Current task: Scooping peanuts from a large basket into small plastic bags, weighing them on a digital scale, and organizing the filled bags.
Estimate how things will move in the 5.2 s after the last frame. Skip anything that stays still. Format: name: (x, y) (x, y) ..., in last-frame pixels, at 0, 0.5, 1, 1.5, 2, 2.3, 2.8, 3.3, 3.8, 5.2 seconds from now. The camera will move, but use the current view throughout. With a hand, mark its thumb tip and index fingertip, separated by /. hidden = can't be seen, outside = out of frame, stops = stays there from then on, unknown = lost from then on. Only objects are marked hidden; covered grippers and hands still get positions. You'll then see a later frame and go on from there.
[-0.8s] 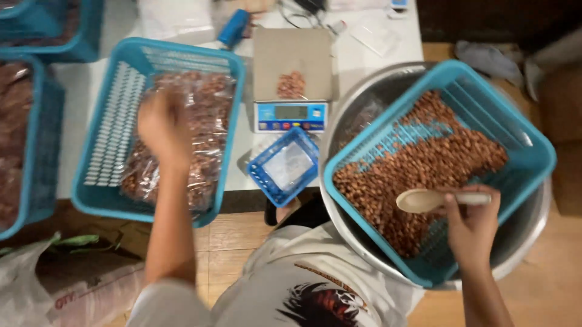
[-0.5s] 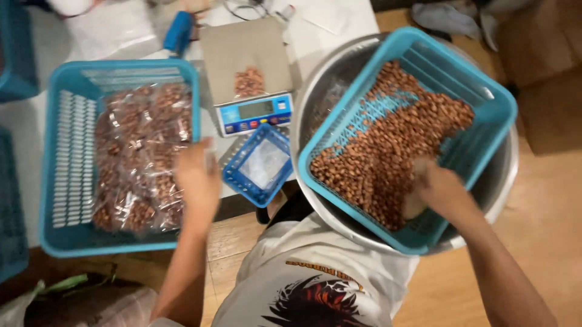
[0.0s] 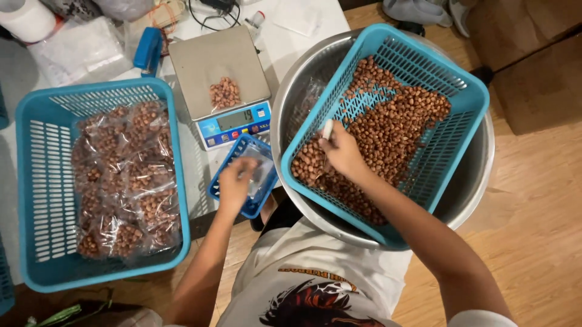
cream plastic spoon: (322, 145) (408, 122) (408, 129) (398, 142) (379, 142) (367, 108) (335, 156) (401, 136) (353, 173) (388, 145)
small clear peanut bag: (224, 92) (224, 92) (224, 92) (224, 92) (124, 129) hidden hidden hidden hidden hidden
small clear peanut bag: (256, 170) (343, 157) (352, 171) (227, 86) (230, 90) (230, 90) (230, 90) (230, 90) (230, 90) (222, 144)
small clear peanut bag: hidden hidden hidden hidden hidden hidden (258, 165) (353, 158) (265, 104) (230, 90)
left hand: (253, 165)/(256, 164) (343, 163)/(341, 143) (359, 158)/(361, 146) (217, 73)/(214, 69) (137, 126)/(137, 125) (190, 145)/(181, 134) (257, 162)/(259, 160) (349, 165)/(346, 144) (257, 87)/(263, 92) (221, 137)/(235, 132)
right hand: (318, 144)/(324, 129) (418, 113)/(428, 105) (425, 116)/(433, 114) (414, 131)/(421, 128) (390, 131)/(399, 130) (375, 103)/(379, 98) (336, 145)/(342, 139) (403, 131)/(414, 129) (358, 162)/(362, 155) (397, 139)/(410, 134)

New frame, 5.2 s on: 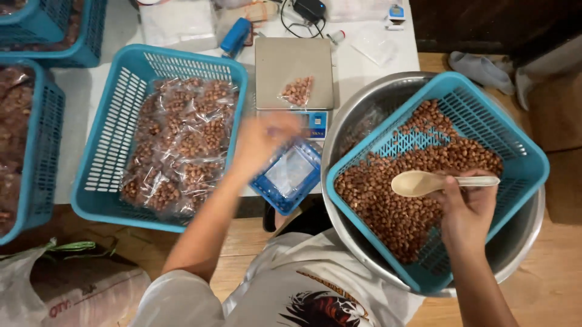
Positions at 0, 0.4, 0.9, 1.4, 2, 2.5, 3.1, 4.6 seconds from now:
cream plastic spoon: (438, 183) (442, 220) (373, 168) (474, 167) (466, 172) (457, 175) (474, 152) (406, 171)
small clear peanut bag: (297, 90) (297, 90) (297, 90) (297, 90) (297, 90) (297, 90) (352, 175) hidden
small clear peanut bag: hidden hidden (299, 162) (390, 180) (396, 181) (300, 81) (299, 91) (299, 91)
left hand: (287, 128)/(299, 127) (242, 125)/(247, 121) (299, 167)/(301, 165) (385, 181)/(389, 165) (395, 169)/(396, 161) (297, 71)/(297, 67) (352, 161)/(361, 158) (328, 153)/(327, 148)
right hand: (450, 179)/(465, 179) (439, 210)/(449, 206) (370, 165)/(377, 160) (484, 161)/(503, 161) (482, 168)/(495, 170) (473, 167)/(488, 168) (485, 150)/(505, 154) (412, 167)/(421, 161)

